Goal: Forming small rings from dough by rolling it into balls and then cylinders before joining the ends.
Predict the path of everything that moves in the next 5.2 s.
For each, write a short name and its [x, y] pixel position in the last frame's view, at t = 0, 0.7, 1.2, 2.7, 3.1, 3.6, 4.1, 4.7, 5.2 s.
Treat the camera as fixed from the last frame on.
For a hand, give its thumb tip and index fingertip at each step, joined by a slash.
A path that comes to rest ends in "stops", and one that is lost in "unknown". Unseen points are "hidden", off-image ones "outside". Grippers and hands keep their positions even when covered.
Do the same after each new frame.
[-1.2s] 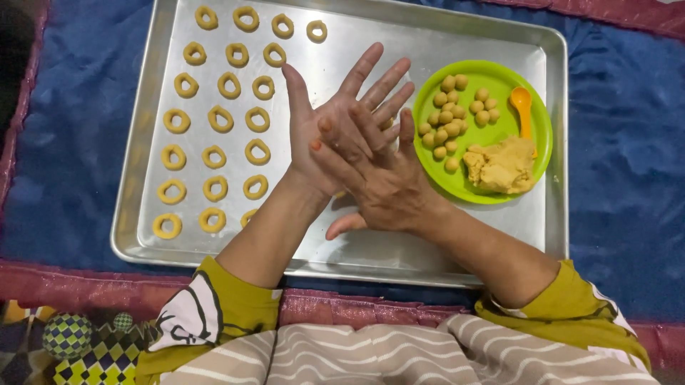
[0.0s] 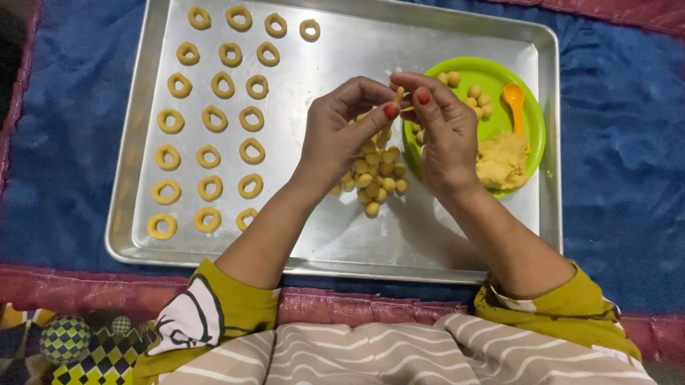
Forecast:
yellow dough piece (strip/ring): [398, 99] [385, 106] [386, 109] [296, 61] [298, 63] [303, 62] stops
yellow dough piece (ball/cylinder): hidden hidden hidden hidden hidden hidden [332, 127] [341, 119] [348, 113]
left hand: [396, 113]/[395, 102] [373, 103]/[371, 81] [375, 108]/[382, 95] [250, 65]/[233, 34] [255, 66]/[242, 38] [276, 61]/[268, 38] [266, 63]/[347, 40] [259, 73]/[354, 39] [260, 76]/[364, 43]
right hand: [417, 96]/[398, 80] [397, 111]/[398, 92] [388, 106]/[389, 94] [300, 54]/[302, 52] [306, 56]/[307, 54] [340, 122]/[329, 112] [328, 137]/[329, 121] [316, 219]/[314, 125] [330, 178]/[352, 83]

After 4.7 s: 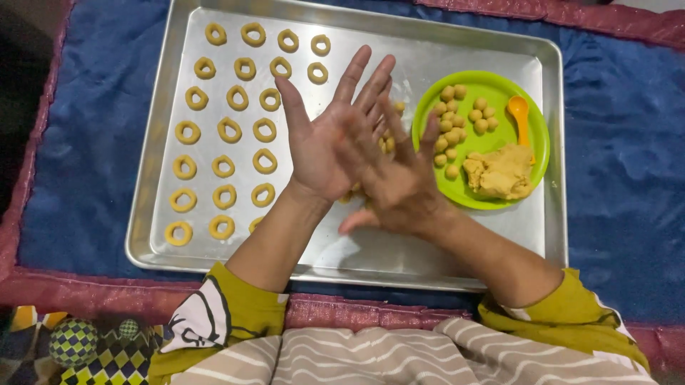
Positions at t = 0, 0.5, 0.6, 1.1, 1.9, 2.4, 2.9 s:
yellow dough piece (ball/cylinder): [356, 129] [363, 124] [361, 125] [349, 132] [343, 142] [340, 148] [338, 141]
right hand: [331, 228]/[330, 135] [344, 188]/[368, 94] [330, 236]/[325, 149] [340, 207]/[345, 120] [333, 260]/[314, 182] [330, 217]/[334, 134] [333, 211]/[333, 130]

